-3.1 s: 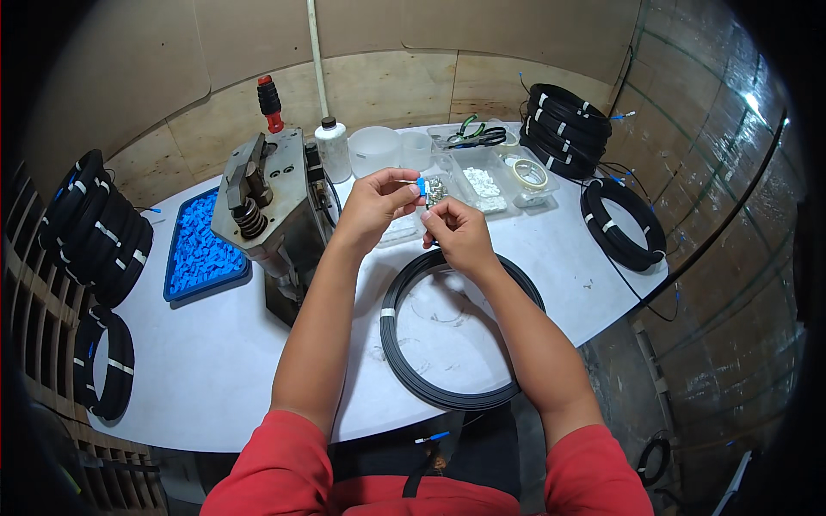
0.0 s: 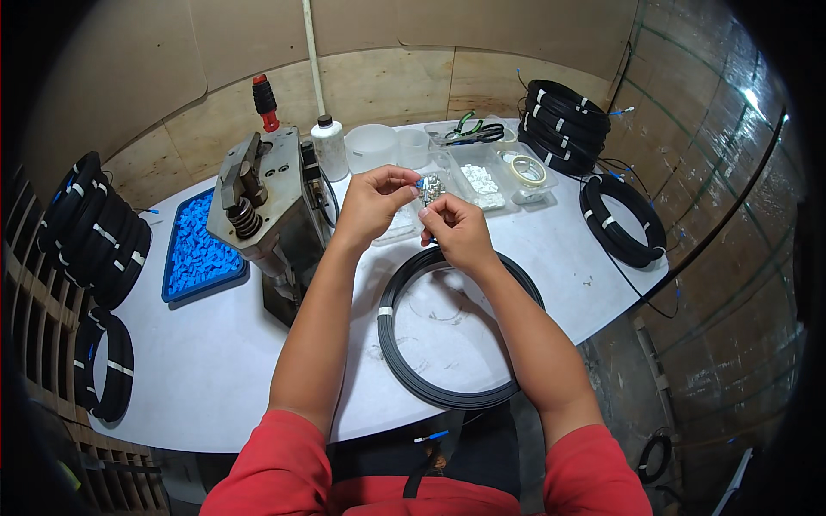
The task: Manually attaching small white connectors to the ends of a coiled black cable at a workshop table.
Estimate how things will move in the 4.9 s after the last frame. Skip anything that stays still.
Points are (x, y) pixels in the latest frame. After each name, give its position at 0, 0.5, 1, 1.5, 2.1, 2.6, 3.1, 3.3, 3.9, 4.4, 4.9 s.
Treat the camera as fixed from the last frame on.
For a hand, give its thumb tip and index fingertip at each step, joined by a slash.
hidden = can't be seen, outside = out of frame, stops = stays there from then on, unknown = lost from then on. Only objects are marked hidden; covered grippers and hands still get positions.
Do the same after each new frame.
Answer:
left hand: (415, 191)/(417, 180) (416, 190)/(419, 178) (416, 190)/(419, 178) (416, 191)/(418, 178) (417, 189)/(419, 178) (417, 191)/(418, 179) (416, 190)/(419, 178) (415, 188)/(417, 178) (400, 173)/(406, 173) (402, 178)/(416, 182) (405, 179)/(416, 181)

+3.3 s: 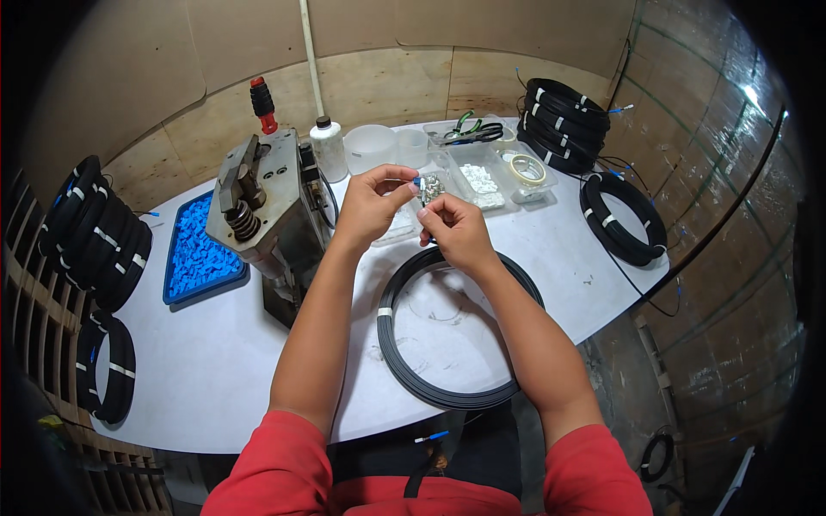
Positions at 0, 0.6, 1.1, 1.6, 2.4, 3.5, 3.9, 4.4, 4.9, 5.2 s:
left hand: (414, 189)/(416, 178) (399, 174)/(404, 174) (401, 179)/(415, 182) (404, 179)/(415, 181) (401, 179)/(408, 170) (404, 176)/(411, 165) (416, 195)/(421, 174) (412, 190)/(414, 169) (411, 197)/(415, 176) (412, 201)/(417, 180)
right hand: (420, 213)/(424, 222) (419, 215)/(421, 222) (418, 216)/(421, 223) (417, 216)/(421, 223) (418, 217)/(421, 223) (418, 216)/(422, 226) (420, 215)/(418, 223) (417, 241)/(418, 241) (410, 233)/(410, 237) (409, 233)/(411, 240)

